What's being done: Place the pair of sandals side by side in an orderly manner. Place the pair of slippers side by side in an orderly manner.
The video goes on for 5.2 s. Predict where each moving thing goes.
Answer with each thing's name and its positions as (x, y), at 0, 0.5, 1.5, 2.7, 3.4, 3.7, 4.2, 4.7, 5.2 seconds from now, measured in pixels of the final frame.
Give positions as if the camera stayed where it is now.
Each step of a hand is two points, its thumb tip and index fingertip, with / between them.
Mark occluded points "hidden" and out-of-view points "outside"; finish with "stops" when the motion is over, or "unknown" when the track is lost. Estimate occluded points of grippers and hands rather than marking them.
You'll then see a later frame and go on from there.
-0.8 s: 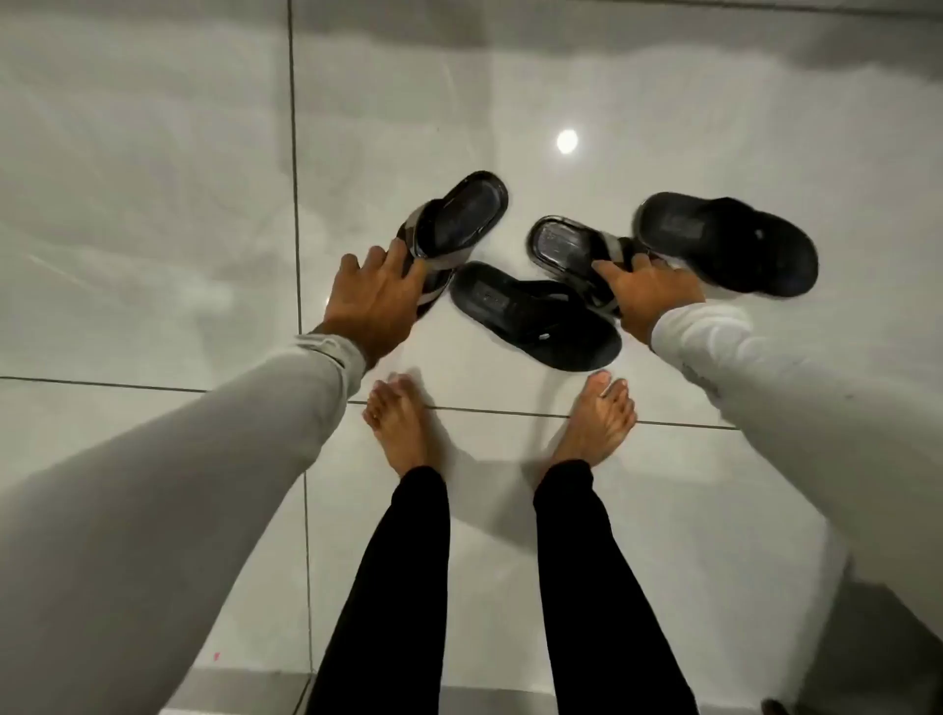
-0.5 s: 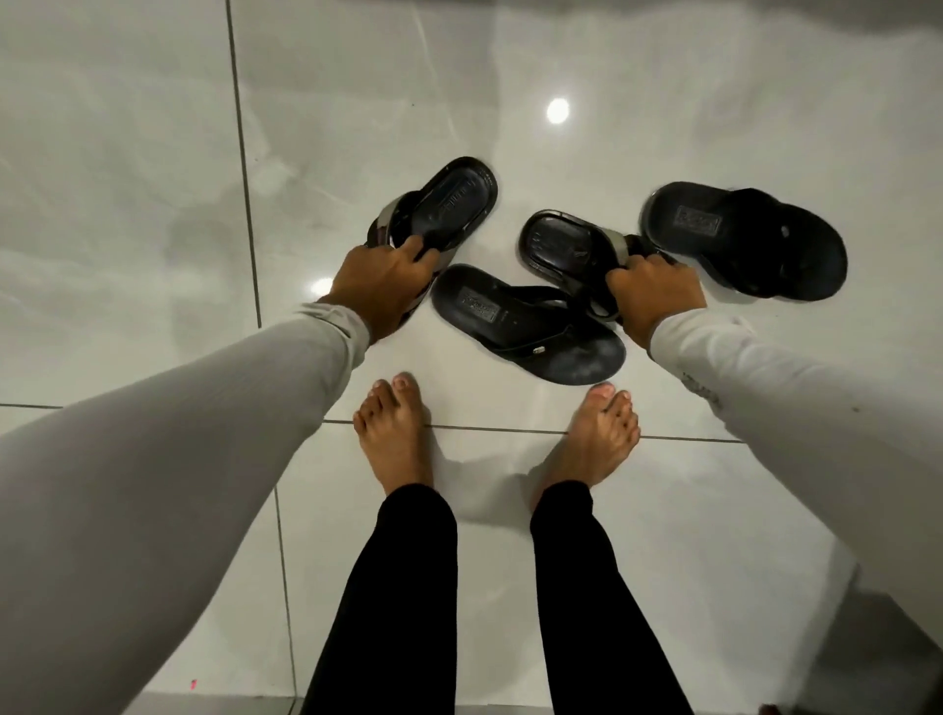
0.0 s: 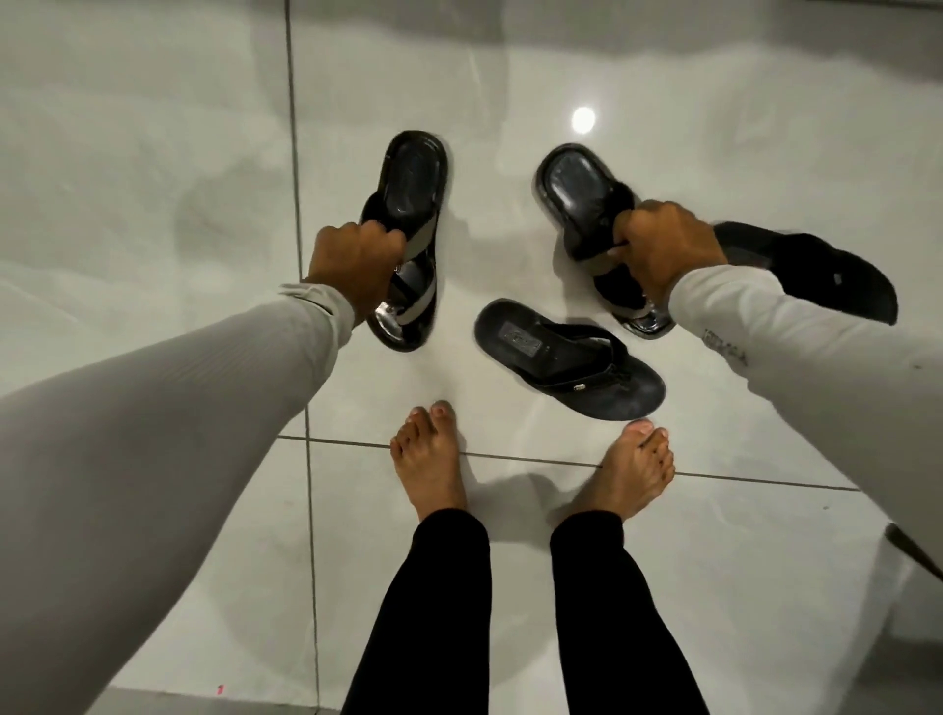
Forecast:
black sandal with grey straps: (407, 240) (356, 239) (338, 255) stops
black sandal with grey straps: (606, 240) (470, 200) (414, 268) stops
black flip-flop slipper: (570, 360) (570, 360) (570, 360) (617, 295) (627, 291) (618, 294) (678, 267) (806, 204) (851, 185)
black flip-flop slipper: (803, 273) (803, 273) (803, 273) (734, 308) (717, 289) (709, 291) (775, 264) (924, 197) outside
left hand: (374, 256)/(379, 245) (310, 260)/(323, 237) (359, 316)/(352, 281) (665, 345)/(661, 317) (633, 335)/(624, 283) (632, 357)/(634, 248) (713, 315)/(720, 195) (851, 248)/(889, 115) (898, 234)/(937, 96)
right hand: (615, 252)/(628, 240) (450, 208)/(462, 209) (486, 319)/(500, 265) (785, 326)/(842, 313) (745, 352)/(785, 300) (716, 362)/(750, 262) (785, 321)/(820, 218) (935, 258)/outside outside

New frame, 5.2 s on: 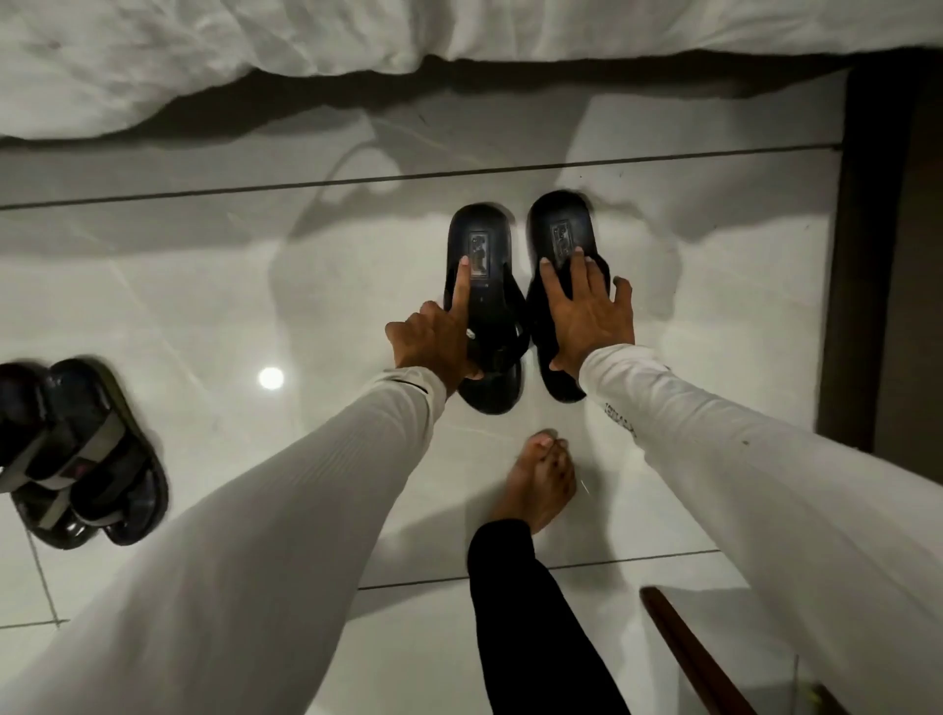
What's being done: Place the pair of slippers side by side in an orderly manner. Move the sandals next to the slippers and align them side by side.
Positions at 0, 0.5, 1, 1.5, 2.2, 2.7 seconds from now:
black sandal with grey straps: (26, 457) (26, 457) (26, 457) (29, 447) (32, 332) (32, 333)
black sandal with grey straps: (106, 450) (106, 450) (106, 450) (104, 438) (106, 327) (105, 325)
black flip-flop slipper: (567, 295) (512, 347) stops
left hand: (482, 366)/(462, 259) (216, 477)/(155, 363) outside (34, 487)/outside (38, 368)/outside (36, 376)/outside
right hand: (555, 364)/(550, 258) (280, 442)/(280, 334) (64, 518)/(24, 414) (102, 477)/(72, 401) (96, 360)/(67, 274) (98, 352)/(65, 271)

